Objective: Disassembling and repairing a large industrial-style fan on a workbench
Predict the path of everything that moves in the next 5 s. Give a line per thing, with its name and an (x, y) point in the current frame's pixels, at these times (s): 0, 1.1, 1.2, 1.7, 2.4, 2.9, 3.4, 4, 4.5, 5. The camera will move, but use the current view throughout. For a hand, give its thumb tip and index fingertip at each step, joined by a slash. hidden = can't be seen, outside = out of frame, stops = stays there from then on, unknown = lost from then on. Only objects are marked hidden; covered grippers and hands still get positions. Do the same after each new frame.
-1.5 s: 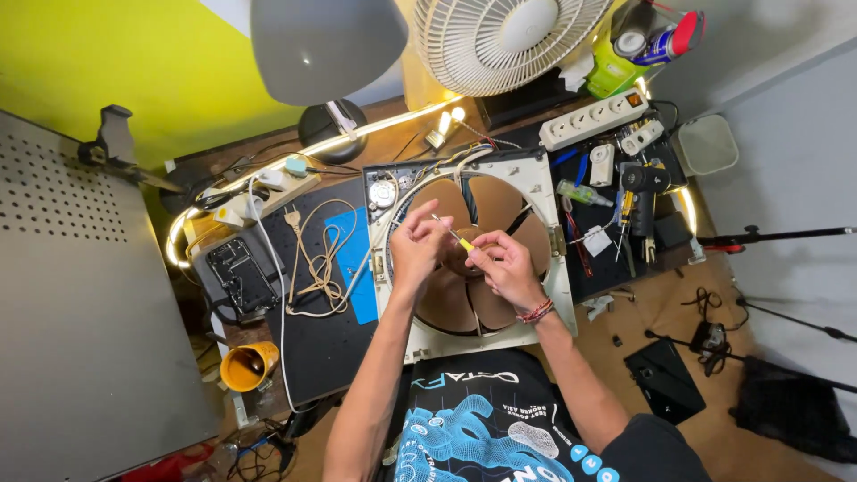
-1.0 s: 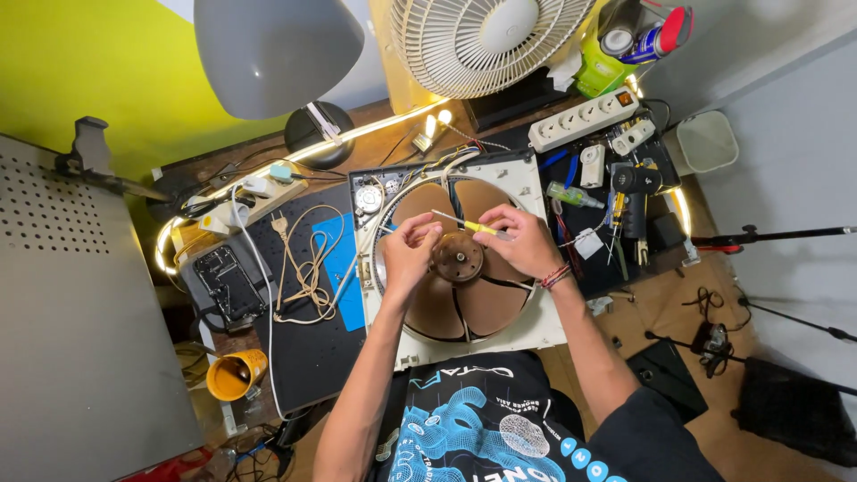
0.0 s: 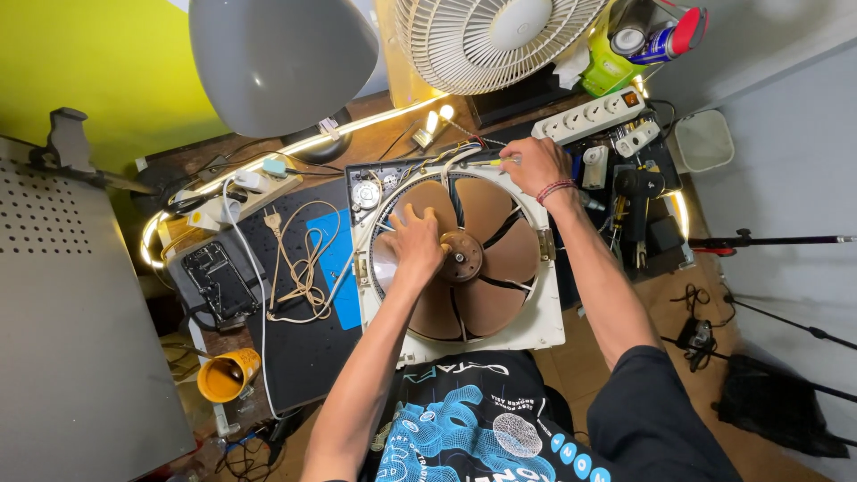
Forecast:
small yellow-handled screwdriver: (501, 162) hidden hidden hidden hidden hidden hidden hidden (467, 145) (470, 147)
right hand: (505, 163)/(501, 159) (475, 151)/(475, 139) (478, 152)/(473, 145) (477, 155)/(485, 139) (483, 143)/(484, 147) (482, 154)/(487, 141) (481, 152)/(479, 147) (470, 149)/(470, 149) (467, 145)/(466, 139) (470, 145)/(466, 141)

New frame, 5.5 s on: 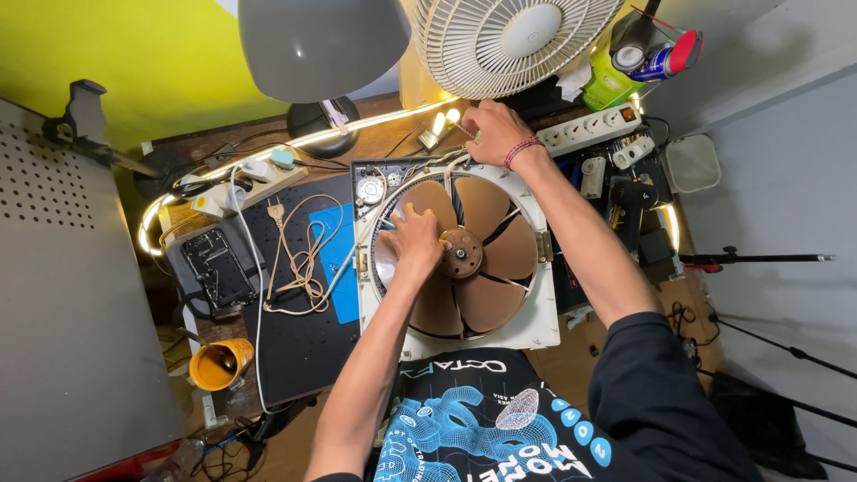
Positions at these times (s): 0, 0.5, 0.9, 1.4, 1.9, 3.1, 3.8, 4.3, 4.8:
small yellow-handled screwdriver: hidden hidden hidden (480, 154) (480, 159) (460, 161) stops
right hand: (470, 144)/(469, 132) (472, 142)/(477, 130) (475, 154)/(473, 138) (479, 158)/(475, 144) (489, 161)/(484, 154) (464, 167)/(463, 166) stops

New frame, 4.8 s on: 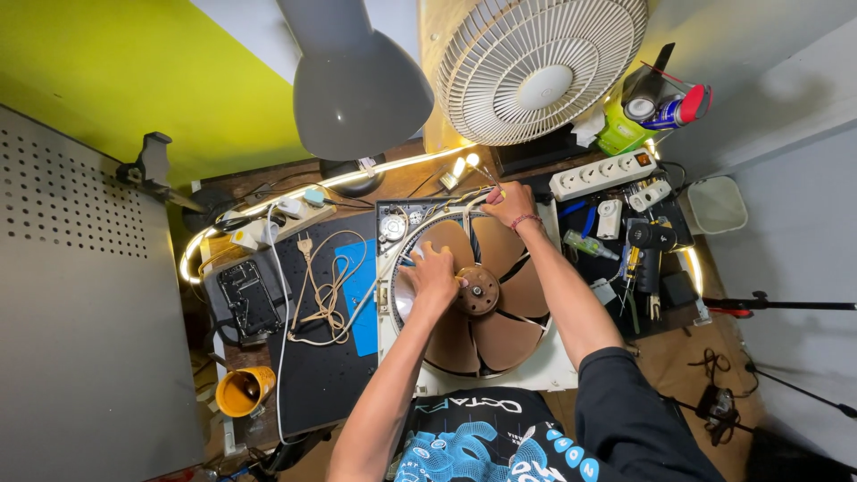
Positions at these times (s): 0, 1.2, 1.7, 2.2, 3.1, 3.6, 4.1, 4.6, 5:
small yellow-handled screwdriver: (485, 197) (491, 188) (471, 202) (462, 204) (457, 208) (454, 210) (499, 227) (492, 237) (476, 247)
right hand: (486, 208)/(486, 202) (490, 207)/(484, 197) (473, 210)/(470, 200) (469, 209)/(464, 207) (451, 197)/(457, 183) (465, 205)/(465, 212) (503, 231)/(502, 230) (496, 242)/(495, 237) (480, 256)/(480, 245)

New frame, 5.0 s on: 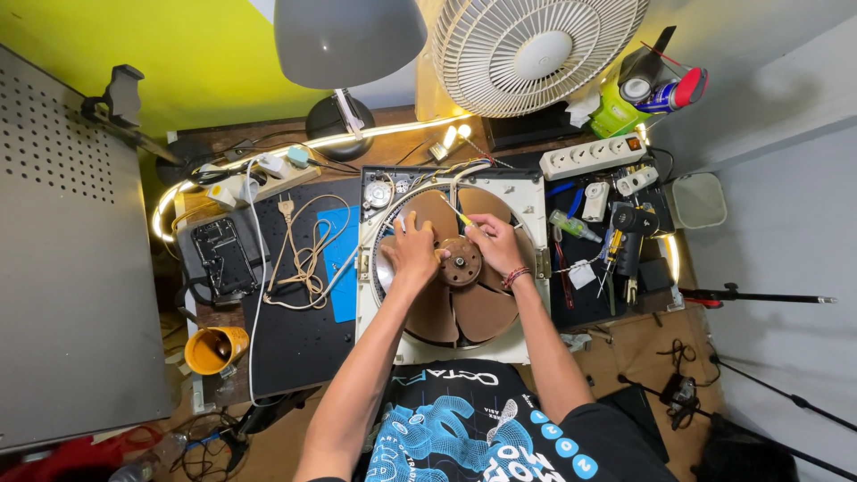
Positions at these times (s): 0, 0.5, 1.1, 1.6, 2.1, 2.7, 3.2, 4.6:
small yellow-handled screwdriver: (463, 218) (470, 224) (452, 212) (424, 184) (411, 176) (426, 185) (435, 190) (425, 170)
white box fan with brown blades: (457, 262) (456, 263) (452, 264) (453, 258) (445, 245) (444, 240) (447, 240) (461, 237)
left hand: (445, 254)/(433, 237) (447, 253)/(435, 237) (363, 268)/(359, 248) (362, 253)/(357, 246) (356, 229)/(354, 225) (363, 215)/(364, 210) (367, 219)/(365, 213) (389, 186)/(384, 188)
right hand: (466, 227)/(467, 216) (467, 232)/(472, 219) (459, 225)/(457, 210) (424, 195)/(427, 181) (411, 185)/(413, 174) (419, 187)/(428, 186) (424, 185)/(435, 193) (425, 174)/(427, 167)

